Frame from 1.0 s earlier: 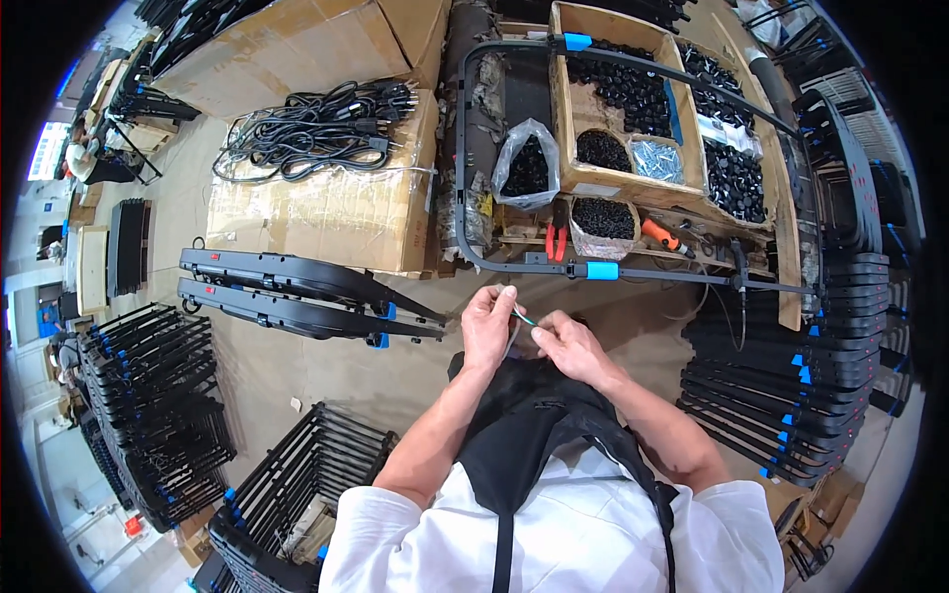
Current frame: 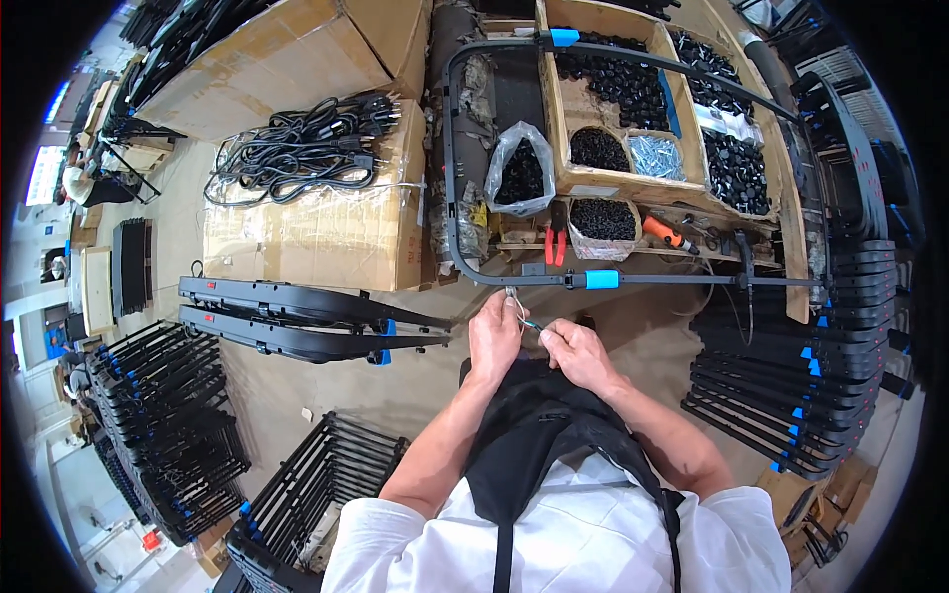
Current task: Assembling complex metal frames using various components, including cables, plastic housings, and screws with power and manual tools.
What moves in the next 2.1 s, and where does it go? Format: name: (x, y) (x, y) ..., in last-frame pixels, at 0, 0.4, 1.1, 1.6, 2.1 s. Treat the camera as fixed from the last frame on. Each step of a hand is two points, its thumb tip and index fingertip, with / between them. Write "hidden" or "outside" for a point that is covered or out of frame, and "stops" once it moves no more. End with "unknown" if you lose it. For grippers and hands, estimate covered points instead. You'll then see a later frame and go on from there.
left hand: (510, 300)/(515, 298) (510, 296)/(517, 296) (504, 299)/(516, 303) (503, 300)/(519, 310) (502, 348)/(513, 335)
right hand: (545, 335)/(547, 345) (542, 336)/(543, 346) (539, 335)/(538, 347) (541, 340)/(536, 350) (525, 316)/(515, 325)

